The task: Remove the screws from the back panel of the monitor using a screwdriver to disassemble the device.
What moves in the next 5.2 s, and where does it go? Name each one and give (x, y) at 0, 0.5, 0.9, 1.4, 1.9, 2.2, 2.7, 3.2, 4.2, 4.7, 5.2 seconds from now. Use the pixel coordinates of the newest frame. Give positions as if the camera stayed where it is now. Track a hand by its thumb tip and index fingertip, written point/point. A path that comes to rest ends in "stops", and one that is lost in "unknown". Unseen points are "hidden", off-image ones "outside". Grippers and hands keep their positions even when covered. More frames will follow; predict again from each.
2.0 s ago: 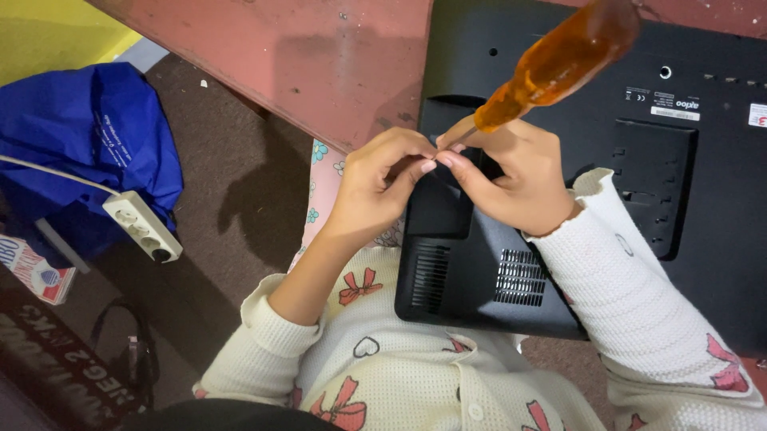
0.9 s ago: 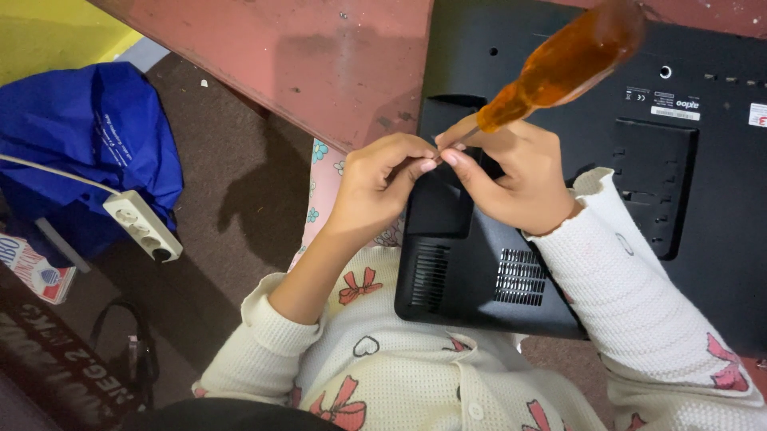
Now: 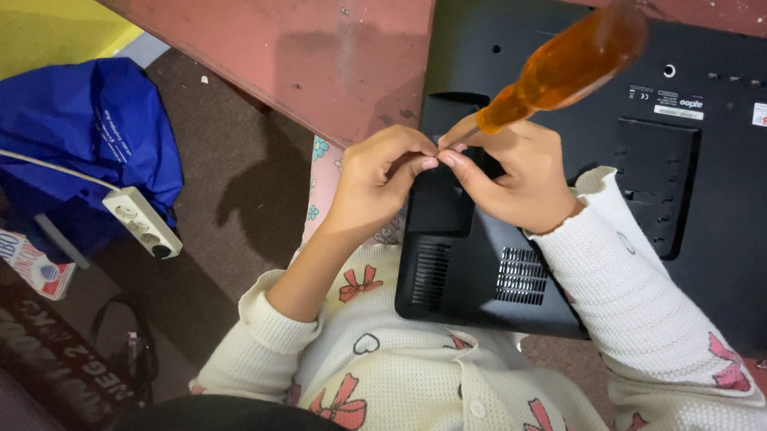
orange-handled screwdriver: (508, 105) (512, 92) (502, 103) (529, 113) (530, 109) (546, 129) (526, 161) (480, 143) (698, 364) (719, 352) (663, 224)
black Axioo monitor: (624, 177) (624, 177) (624, 177) (624, 177) (624, 177) (624, 177) (624, 177) (624, 177) (649, 206) (664, 206) (649, 196)
left hand: (434, 154)/(437, 153) (437, 159)/(429, 148) (434, 155)/(434, 152) (439, 150)/(443, 153) (442, 151)/(444, 155) (440, 153)/(441, 171) (442, 159)/(445, 169) (539, 227)/(498, 92) (501, 13)/outside (526, 68)/(530, 26) (370, 164)/(371, 126)
right hand: (445, 146)/(450, 149) (442, 139)/(445, 140) (439, 145)/(433, 146) (441, 145)/(448, 148) (436, 145)/(443, 154) (472, 146)/(448, 166) (456, 158)/(465, 177) (457, 175)/(448, 169) (746, 279)/(731, 246) (746, 290)/(759, 254) unknown

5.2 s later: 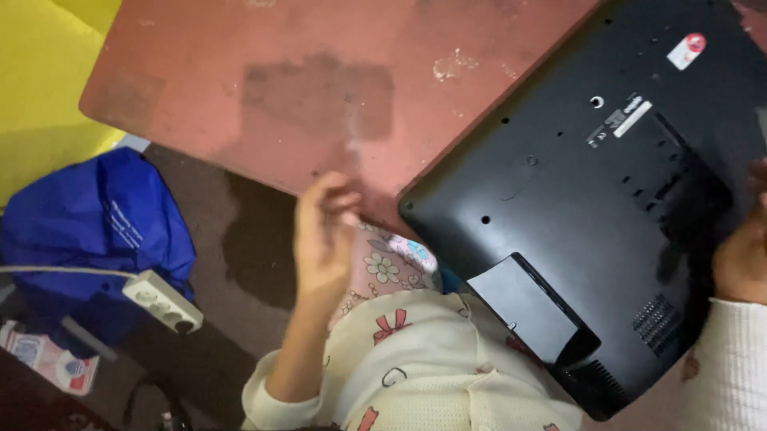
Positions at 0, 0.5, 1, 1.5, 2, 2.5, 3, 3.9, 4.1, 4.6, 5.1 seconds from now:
orange-handled screwdriver: (632, 229) (533, 99) (466, 60) (499, 57) (583, 68) (597, 51) (572, 47) (475, 246) (499, 242) (546, 210) (529, 161)
black Axioo monitor: (616, 197) (599, 190) stops
small dark screw: hidden hidden (336, 100) (352, 107) (403, 167) (409, 175) hidden hidden hidden hidden (381, 171)
left hand: (353, 215)/(348, 180) (334, 208)/(335, 184) (338, 208)/(339, 183) (344, 202)/(344, 180) (405, 182)/(391, 164) (408, 179)/(409, 177) (387, 197)/(395, 213) (412, 187)/(404, 178) (404, 185)/(405, 183) (408, 182)/(413, 185) (377, 174)/(381, 172)

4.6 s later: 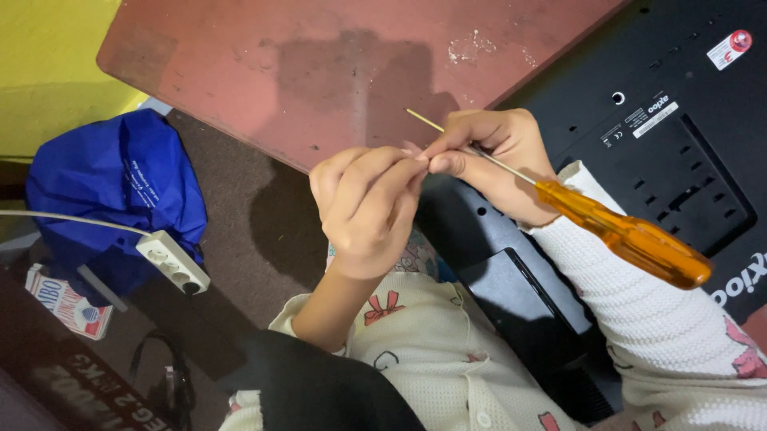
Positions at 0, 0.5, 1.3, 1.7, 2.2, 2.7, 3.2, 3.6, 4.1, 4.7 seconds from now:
orange-handled screwdriver: (563, 200) (552, 147) (592, 30) (663, 12) (666, 5) (651, 12) (636, 23) (551, 75) (531, 110) (510, 116)
small dark screw: hidden (391, 143) (405, 146) (417, 155) (420, 163) (414, 167) (406, 167) (392, 176) stops
left hand: (416, 154)/(421, 158) (386, 145)/(390, 143) (400, 152)/(403, 148) (409, 163)/(407, 156) (416, 170)/(414, 162) (412, 170)/(410, 167) (415, 177)/(385, 152) (314, 154)/(314, 131) (337, 146)/(332, 122) (341, 148)/(339, 125)
right hand: (428, 160)/(427, 160) (434, 136)/(431, 119) (478, 79)/(452, 100) (518, 89)/(492, 109) (529, 86)/(497, 107) (513, 94)/(488, 116) (503, 102)/(480, 120) (442, 138)/(433, 149) (431, 161)/(433, 176) (427, 156)/(427, 173)

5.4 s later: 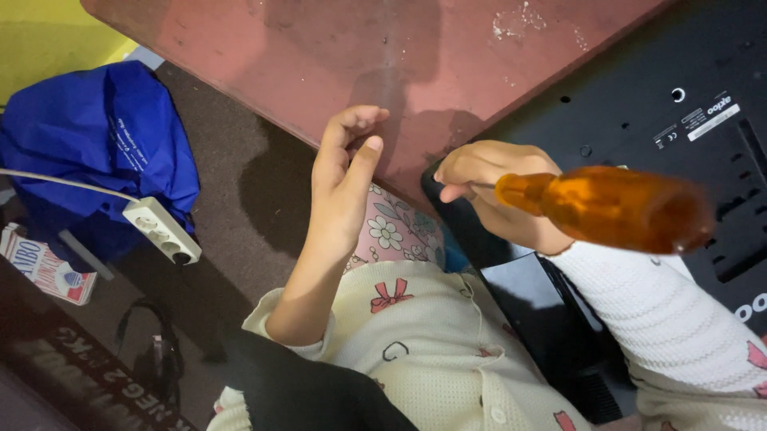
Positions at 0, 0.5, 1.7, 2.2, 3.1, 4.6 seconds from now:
orange-handled screwdriver: (529, 193) (554, 134) (499, 131) (494, 145) (470, 114) (468, 143)
left hand: (377, 140)/(378, 111) (386, 147)/(390, 122) (466, 183)/(454, 169) (462, 176)/(458, 169) (448, 169)/(452, 157) (459, 173)/(453, 167)
right hand: (433, 186)/(444, 184) (442, 166)/(441, 166) (444, 162)/(450, 161) (444, 166)/(449, 169) (446, 165)/(463, 171) (448, 172)/(475, 176)

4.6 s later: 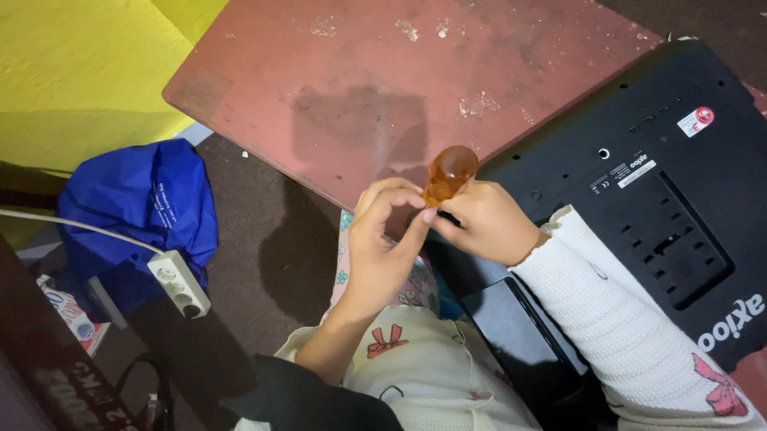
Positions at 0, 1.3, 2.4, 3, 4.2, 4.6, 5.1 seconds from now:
orange-handled screwdriver: (439, 189) (441, 186) (443, 186) (451, 194) (452, 198) (452, 189) (445, 196)
left hand: (429, 208)/(424, 203) (420, 208)/(425, 203) (424, 211)/(430, 206) (423, 209)/(434, 211) (436, 209)/(434, 208) (436, 203)/(436, 209) (425, 220)/(419, 173)
right hand: (427, 214)/(449, 217) (423, 216)/(426, 216) (423, 217)/(436, 214) (431, 212)/(441, 217) (431, 214)/(431, 221) (431, 208)/(439, 218) (417, 216)/(428, 217)

